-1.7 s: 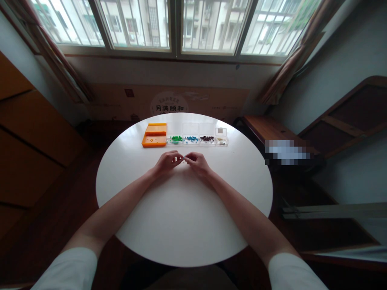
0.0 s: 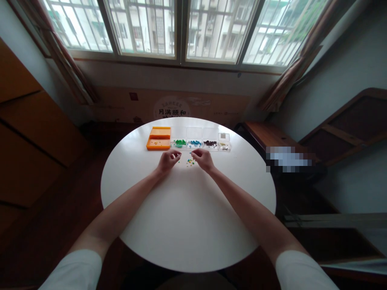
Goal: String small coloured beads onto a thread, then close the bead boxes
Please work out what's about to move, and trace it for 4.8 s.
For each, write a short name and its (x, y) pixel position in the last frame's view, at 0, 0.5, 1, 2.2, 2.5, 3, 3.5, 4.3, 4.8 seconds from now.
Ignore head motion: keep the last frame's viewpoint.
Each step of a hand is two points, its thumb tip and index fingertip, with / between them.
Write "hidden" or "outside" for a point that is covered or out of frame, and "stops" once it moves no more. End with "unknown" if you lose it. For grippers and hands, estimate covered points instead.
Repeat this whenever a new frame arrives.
thin beading thread: (182, 153) (182, 153) (181, 154) (187, 161) stops
left hand: (181, 156)/(181, 155) (181, 156)/(182, 156) (181, 156)/(181, 156) (186, 163)/(186, 162) stops
right hand: (191, 153)/(191, 154) (199, 146)/(196, 145) (195, 162)/(194, 163) (188, 162)/(188, 162) stops

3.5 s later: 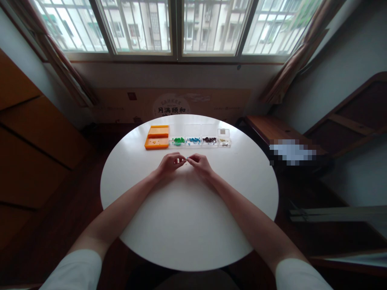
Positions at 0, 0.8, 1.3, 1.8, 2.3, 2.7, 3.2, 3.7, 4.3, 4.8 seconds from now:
thin beading thread: (186, 160) (186, 159) (186, 160) (185, 159) (177, 150) (176, 150) (176, 150) (177, 152) (186, 158) (186, 160)
small green bead: (187, 160) (187, 159) (187, 159) (187, 158) (178, 160) (178, 160) (177, 160) (180, 164) (188, 158) (187, 159)
left hand: (185, 162)/(185, 161) (185, 161)/(185, 162) (185, 161)/(185, 162) (184, 159)/(184, 160) (176, 151)/(175, 153) (175, 151)/(175, 153) (176, 151)/(176, 153) (177, 152)/(176, 154) (186, 161)/(186, 160) (186, 163)/(187, 163)
right hand: (187, 159)/(187, 161) (187, 158)/(187, 161) (187, 159)/(187, 161) (188, 158)/(188, 159) (193, 147)/(193, 148) (182, 143)/(179, 141) (180, 163)/(177, 163) (181, 163)/(180, 164) (188, 159)/(188, 157) (188, 160)/(188, 157)

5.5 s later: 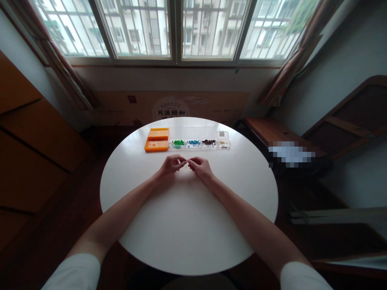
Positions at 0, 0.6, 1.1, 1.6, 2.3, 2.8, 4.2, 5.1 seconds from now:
thin beading thread: (186, 162) (187, 161) (187, 161) (186, 161) (184, 158) (184, 158) (180, 156) (185, 162)
left hand: (187, 163)/(187, 163) (186, 163)/(188, 162) (186, 163)/(187, 163) (186, 163)/(187, 163) (182, 160)/(184, 159) (183, 160)/(184, 160) (179, 158)/(180, 157) (185, 164)/(185, 163)

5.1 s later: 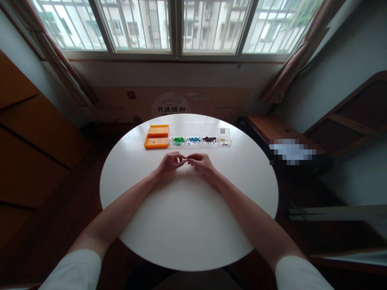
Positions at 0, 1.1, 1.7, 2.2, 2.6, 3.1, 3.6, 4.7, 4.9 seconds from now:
right hand: (187, 160)/(187, 159) (187, 160)/(187, 160) (187, 161)/(187, 160) (187, 159)/(187, 162) (187, 159)/(187, 162) (187, 159)/(186, 162) (187, 160)/(187, 162) (203, 144)/(203, 145) (218, 134)/(218, 136)

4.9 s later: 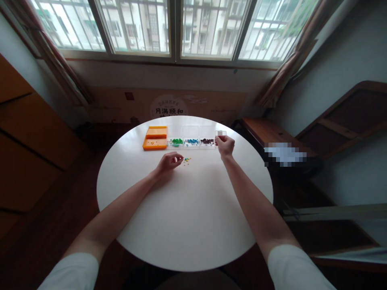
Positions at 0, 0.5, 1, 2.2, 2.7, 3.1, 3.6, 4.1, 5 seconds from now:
right hand: (216, 136)/(216, 138) (194, 153)/(192, 152) (189, 161)/(184, 159) (192, 160)/(188, 160) (191, 157)/(190, 157) (186, 162)/(187, 159) (186, 160)/(186, 161) stops

